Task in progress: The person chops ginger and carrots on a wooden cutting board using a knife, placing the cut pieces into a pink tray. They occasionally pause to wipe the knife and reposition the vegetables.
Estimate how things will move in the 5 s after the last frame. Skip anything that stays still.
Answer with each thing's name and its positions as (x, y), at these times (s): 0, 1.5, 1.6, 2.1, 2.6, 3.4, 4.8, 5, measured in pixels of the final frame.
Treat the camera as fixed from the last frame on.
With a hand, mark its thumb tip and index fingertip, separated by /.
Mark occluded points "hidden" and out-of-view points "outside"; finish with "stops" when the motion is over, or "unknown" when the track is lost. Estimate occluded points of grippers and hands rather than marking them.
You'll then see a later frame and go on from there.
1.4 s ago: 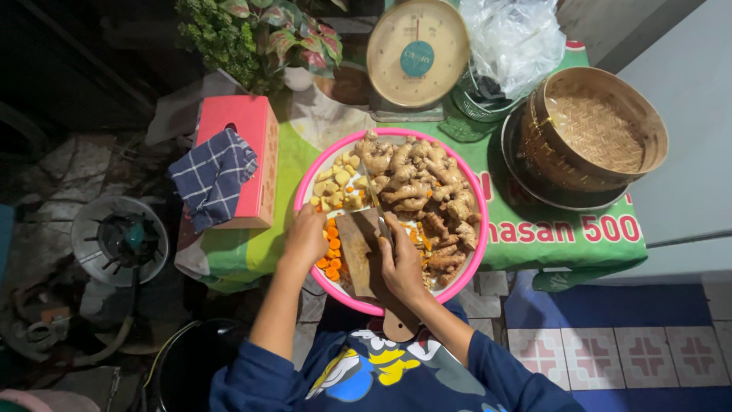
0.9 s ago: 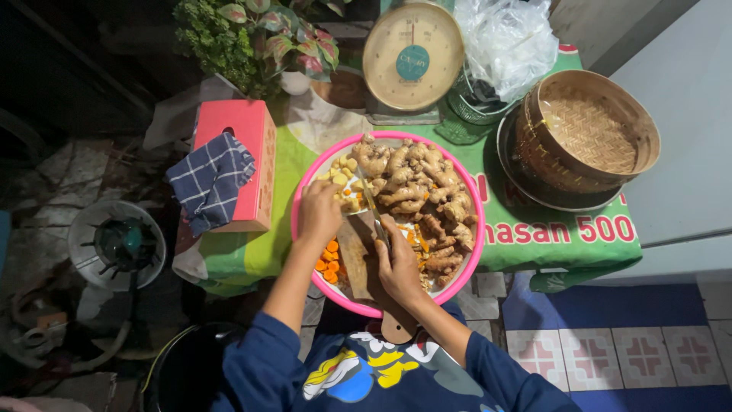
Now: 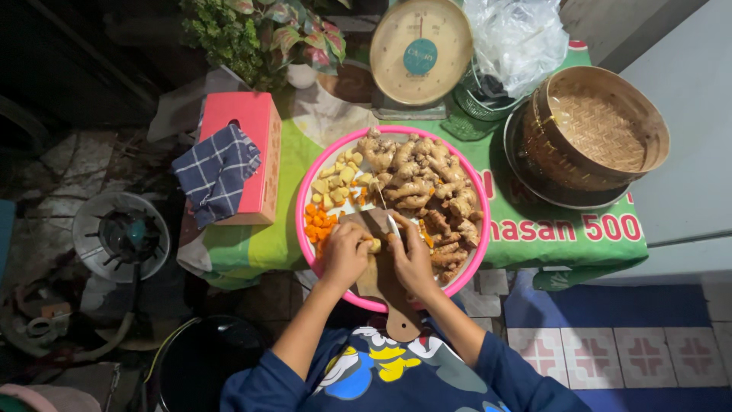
kitchen knife: (388, 214) (386, 217) (385, 222) (388, 243) (383, 251) (382, 258) (379, 255) (377, 254)
right hand: (394, 237)/(394, 215) (395, 240)/(394, 223) (399, 255)/(395, 241) (408, 287)/(402, 256) (405, 293)/(397, 263) (401, 297)/(396, 274) (394, 283)/(393, 267) (392, 283)/(391, 266)

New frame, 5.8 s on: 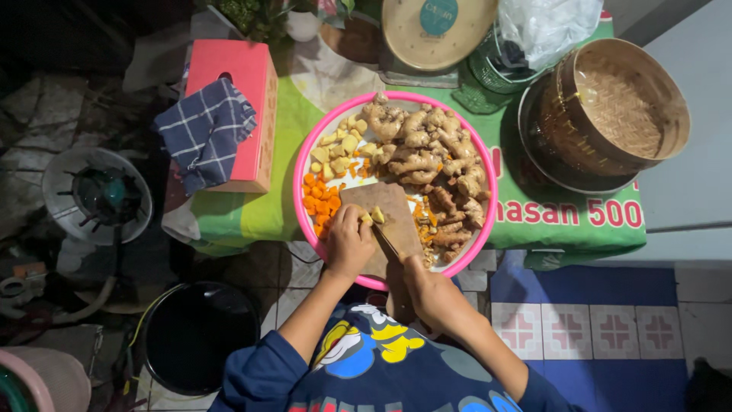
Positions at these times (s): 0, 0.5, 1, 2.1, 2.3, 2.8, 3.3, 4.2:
kitchen knife: (388, 243) (427, 246) (409, 216) (403, 233) (399, 233) (402, 230) (400, 231) (422, 231)
peeled ginger piece: (374, 215) (371, 190) (372, 195) (370, 201) (369, 203) hidden hidden hidden
left hand: (367, 222)/(363, 217) (383, 224)/(379, 205) (383, 231)/(375, 206) (368, 212)/(374, 189) (366, 207)/(372, 193) (341, 227)/(336, 214) (343, 238)/(341, 212) (343, 242)/(341, 224)
right hand: (409, 279)/(412, 270) (455, 279)/(447, 261) (414, 249)/(417, 227) (410, 271)/(413, 248) (409, 272)/(411, 250) (410, 270)/(413, 247) (406, 273)/(413, 246) (413, 273)/(421, 238)

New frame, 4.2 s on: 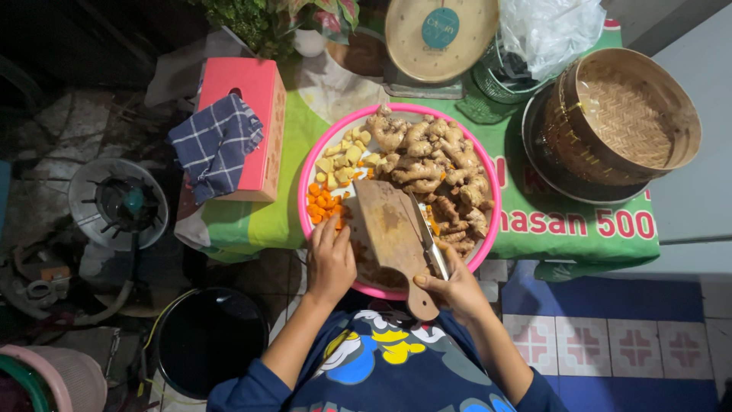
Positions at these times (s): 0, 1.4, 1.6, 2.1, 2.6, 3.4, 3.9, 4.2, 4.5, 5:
left hand: (347, 245)/(347, 227) (347, 239)/(342, 216) (344, 242)/(341, 219) (345, 244)/(341, 220) (344, 231)/(340, 213) (329, 182)/(337, 161) (359, 167)/(367, 159) (362, 168)/(368, 163) (362, 169)/(368, 163) (374, 224)/(379, 213)

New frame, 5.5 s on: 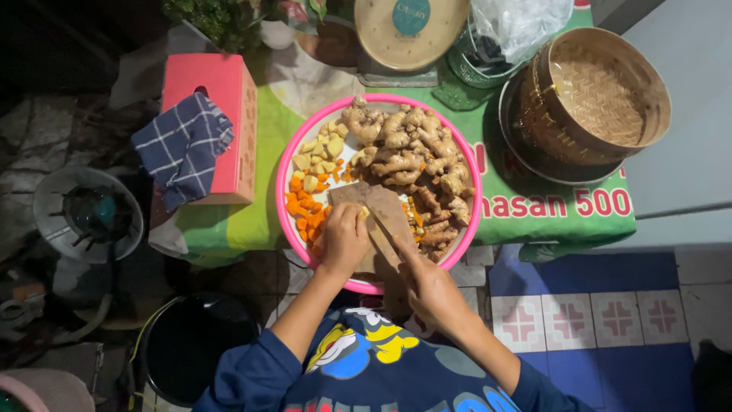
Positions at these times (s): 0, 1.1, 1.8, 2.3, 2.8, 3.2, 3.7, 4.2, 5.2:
kitchen knife: (390, 239) (362, 209) (404, 247) (401, 194) (407, 174) (412, 180) (422, 191) (417, 201) (416, 208)
peeled ginger piece: (364, 212) (366, 202) (363, 204) (364, 196) (367, 169) hidden hidden hidden hidden
left hand: (360, 216)/(359, 211) (356, 211)/(361, 206) (367, 210)/(365, 192) (371, 195)/(370, 188) (376, 172)/(368, 157) (382, 165)/(385, 137) (397, 191)/(381, 165) (375, 170)/(377, 155) (396, 233)/(396, 224)
right hand: (403, 272)/(397, 237) (385, 246)/(375, 212) (424, 269)/(418, 247) (405, 222)/(404, 205) (405, 198)/(405, 184) (409, 200)/(411, 185) (422, 216)/(421, 206) (417, 228)/(417, 214) (416, 233)/(416, 218)

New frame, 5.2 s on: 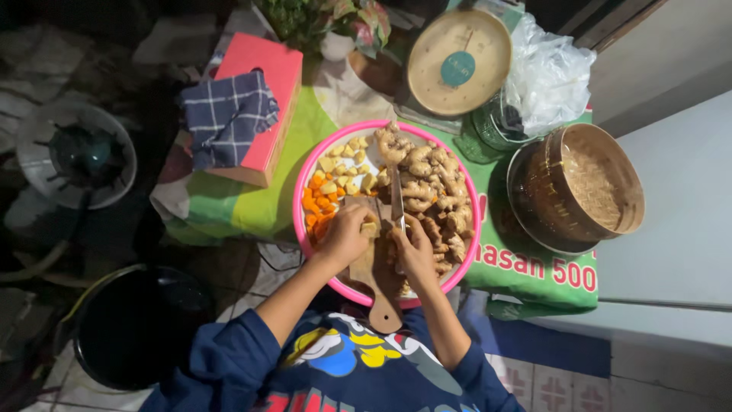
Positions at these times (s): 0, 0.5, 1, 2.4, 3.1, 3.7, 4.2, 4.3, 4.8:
kitchen knife: (397, 204) (385, 232) (382, 240) (407, 255) (402, 247) (389, 243) (390, 241) (386, 242) (383, 240)
peeled ginger piece: hidden hidden hidden hidden (377, 205) (368, 214) (374, 223) (375, 222) (376, 217)
left hand: (371, 227)/(373, 218) (371, 217)/(371, 218) (369, 224)/(372, 219) (356, 172)/(362, 152) (377, 212)/(379, 192) (360, 221)/(367, 205) (368, 228)/(372, 218) stops
right hand: (394, 228)/(394, 214) (392, 274)/(391, 237) (387, 276)/(386, 239) (410, 291)/(410, 257) (408, 292)/(410, 259) (404, 285)/(404, 254) (404, 284)/(402, 251) (403, 284)/(399, 251) (394, 274)/(391, 244)

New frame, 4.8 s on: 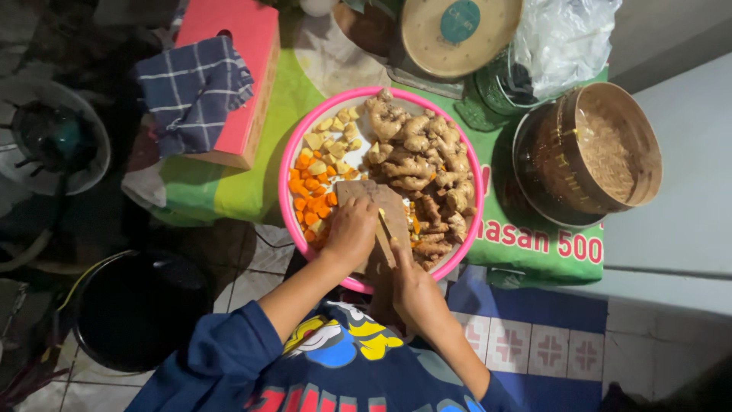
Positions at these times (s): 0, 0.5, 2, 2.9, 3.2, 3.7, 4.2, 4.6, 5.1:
kitchen knife: (388, 238) (383, 232) (386, 199) (405, 210) (405, 210) (379, 183) (399, 218) (398, 224) (420, 156)
wooden cutting board: (375, 236) (375, 236) (375, 236) (375, 236) (375, 236) (375, 236) (374, 244) (378, 244) (334, 142)
left hand: (369, 220)/(372, 214) (367, 222)/(371, 214) (302, 194)/(309, 183) (297, 202)/(303, 194) (296, 202)/(301, 187) (343, 223)/(343, 204) (360, 265)/(348, 234) (366, 253)/(361, 222) (317, 156)/(297, 119)
right hand: (399, 273)/(395, 242) (392, 268)/(390, 234) (397, 222)/(398, 199) (327, 192)/(330, 182) (336, 160)/(330, 139) (382, 206)/(384, 179) (411, 243)/(417, 233) (408, 243)/(410, 231) (406, 209)/(407, 179)

